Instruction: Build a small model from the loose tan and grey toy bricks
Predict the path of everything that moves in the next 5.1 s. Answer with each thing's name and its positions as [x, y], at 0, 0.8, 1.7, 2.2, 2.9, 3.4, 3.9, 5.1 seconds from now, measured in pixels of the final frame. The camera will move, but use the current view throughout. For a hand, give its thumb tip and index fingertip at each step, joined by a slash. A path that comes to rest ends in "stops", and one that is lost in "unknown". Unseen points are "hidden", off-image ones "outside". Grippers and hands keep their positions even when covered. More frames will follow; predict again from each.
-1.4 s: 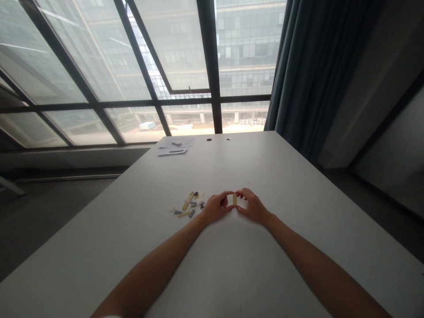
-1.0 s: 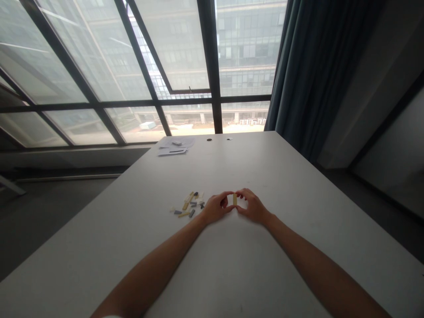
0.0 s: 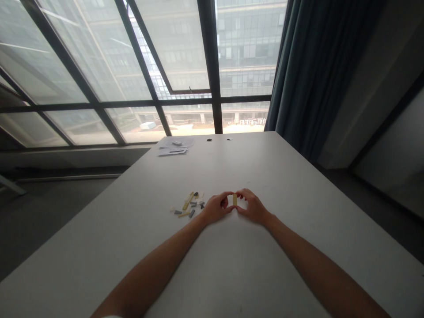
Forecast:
left hand: [234, 207]/[234, 195] [231, 208]/[234, 195] [231, 207]/[234, 196] [232, 207]/[234, 195] [229, 200]/[230, 192] stops

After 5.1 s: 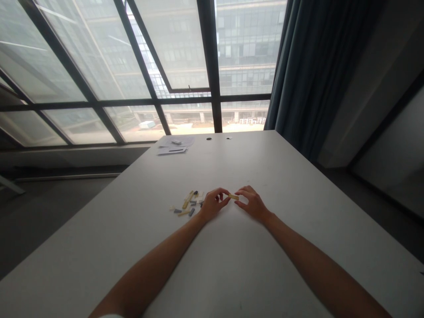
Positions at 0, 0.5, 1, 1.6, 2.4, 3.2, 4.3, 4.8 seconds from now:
wide tan toy brick: [234, 197] [234, 196] [235, 199] [235, 201] [236, 202] [237, 201] [250, 189] [254, 187]
left hand: [229, 198]/[228, 196] [230, 200]/[231, 197] [232, 202]/[232, 199] [232, 204]/[232, 203] [232, 205]/[234, 206] [231, 204]/[237, 202] stops
right hand: [237, 200]/[235, 196] [237, 197]/[236, 197] [239, 197]/[236, 196] [239, 198]/[234, 197] [240, 197]/[240, 200] [237, 204]/[239, 200] [251, 190]/[255, 192] [255, 189]/[257, 190]

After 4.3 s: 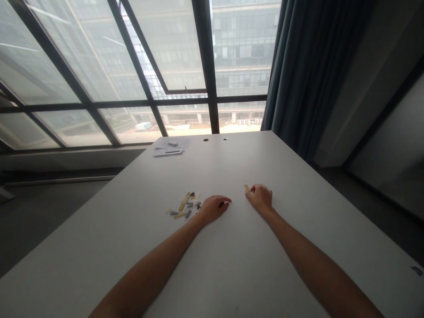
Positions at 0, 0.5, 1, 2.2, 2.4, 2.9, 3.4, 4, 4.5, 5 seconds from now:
right hand: [248, 191]/[251, 192] [251, 190]/[253, 190] [252, 189]/[254, 190] [252, 189]/[254, 189] [252, 189]/[254, 189] [252, 189]/[254, 189] [252, 189]/[254, 189] [252, 188]/[253, 189] [237, 202]/[234, 205] [237, 202]/[235, 206]

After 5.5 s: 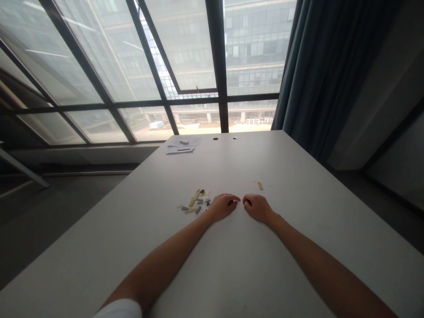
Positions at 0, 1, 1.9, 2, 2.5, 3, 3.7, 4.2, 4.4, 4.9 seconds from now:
thin tan toy brick: [191, 211] [191, 211] [191, 212] [191, 209] [228, 196] [242, 198] [243, 194] stops
left hand: [235, 203]/[240, 201] [194, 206]/[194, 206] [189, 212]/[191, 213] [188, 210]/[190, 211] [225, 196]/[227, 197] [237, 197]/[238, 198] [239, 196]/[241, 194] stops
right hand: [246, 202]/[244, 205] [247, 203]/[245, 207] [247, 203]/[245, 206] [247, 203]/[245, 206] [246, 200]/[242, 195] [245, 199]/[244, 195] stops

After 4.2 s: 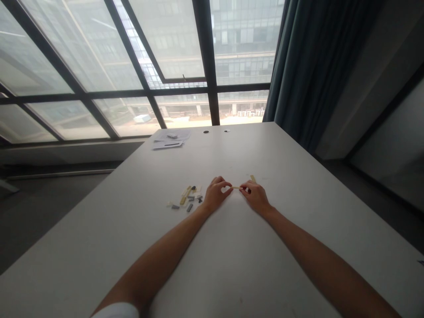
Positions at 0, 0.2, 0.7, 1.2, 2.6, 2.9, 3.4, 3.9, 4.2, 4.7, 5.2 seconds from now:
right hand: [241, 189]/[240, 190] [241, 189]/[240, 190] [241, 189]/[240, 191] [241, 190]/[240, 191] [240, 192]/[240, 193] [238, 193]/[240, 194] [237, 194]/[238, 196] stops

